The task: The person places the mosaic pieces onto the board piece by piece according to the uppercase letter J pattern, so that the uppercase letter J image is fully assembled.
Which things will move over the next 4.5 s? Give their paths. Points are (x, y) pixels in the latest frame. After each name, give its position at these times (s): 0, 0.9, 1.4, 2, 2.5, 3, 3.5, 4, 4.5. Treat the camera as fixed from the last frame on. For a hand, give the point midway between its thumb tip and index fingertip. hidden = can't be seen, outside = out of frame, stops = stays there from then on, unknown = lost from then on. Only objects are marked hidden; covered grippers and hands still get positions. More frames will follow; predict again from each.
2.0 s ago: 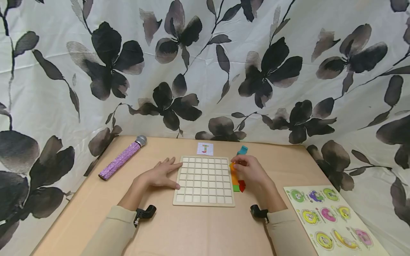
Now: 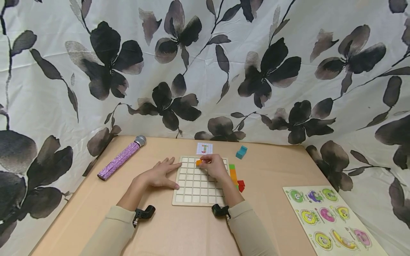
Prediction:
right hand: (197, 163) (197, 165) (197, 165) (197, 164) (200, 159) (210, 152) (221, 152) (227, 156) (228, 161)

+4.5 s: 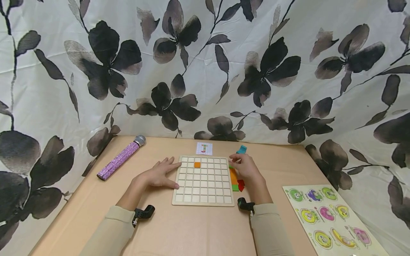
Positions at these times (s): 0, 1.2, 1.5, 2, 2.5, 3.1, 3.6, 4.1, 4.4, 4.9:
green square mosaic tile: (231, 166) (230, 166) (231, 166) (231, 166) (231, 165) (231, 165) (227, 161) (220, 158) (214, 159) (209, 160)
right hand: (228, 161) (228, 165) (229, 165) (229, 165) (229, 164) (230, 161) (226, 158) (219, 157) (214, 158) (209, 159)

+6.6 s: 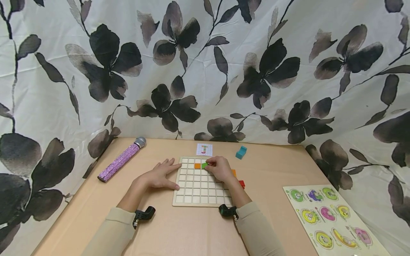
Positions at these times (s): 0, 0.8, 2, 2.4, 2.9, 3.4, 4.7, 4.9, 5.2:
right hand: (204, 165) (204, 166) (208, 159) (213, 157) (220, 157) (225, 159) (231, 171) stops

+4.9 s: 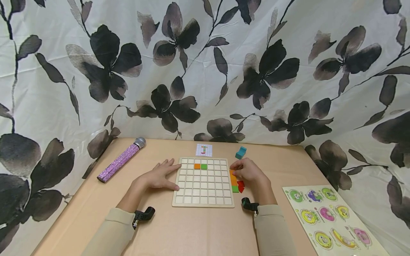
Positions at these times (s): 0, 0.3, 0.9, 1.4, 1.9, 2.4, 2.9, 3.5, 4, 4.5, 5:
orange square mosaic tile: (233, 172) (233, 173) (232, 173) (232, 172) (232, 171) (233, 168) (231, 165) (226, 163) (219, 162) (213, 162) (212, 164)
right hand: (231, 171) (230, 172) (230, 172) (230, 172) (230, 170) (232, 167) (231, 163) (225, 162) (219, 161) (214, 162) (211, 164)

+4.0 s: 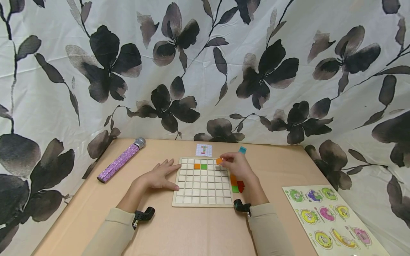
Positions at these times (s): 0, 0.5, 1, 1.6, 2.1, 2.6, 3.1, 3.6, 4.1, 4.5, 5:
orange square mosaic tile: (219, 161) (213, 162) (212, 164) stops
right hand: (219, 161) (214, 162) (211, 164) (210, 166) (210, 166) (210, 166) (210, 166) (209, 166) (209, 166) (213, 161) (220, 158)

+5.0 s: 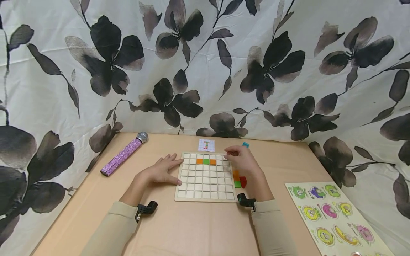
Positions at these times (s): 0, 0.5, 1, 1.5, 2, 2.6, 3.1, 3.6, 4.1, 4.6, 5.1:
orange square mosaic tile: (236, 174) (236, 174) (236, 174) (236, 174) (236, 174) (236, 173) (236, 173) (236, 173) (235, 171) (237, 168) (233, 164)
right hand: (223, 154) (229, 156) (233, 160) (235, 168) (234, 172) (234, 173) (234, 173) (233, 173) (233, 172) (236, 168) (233, 164)

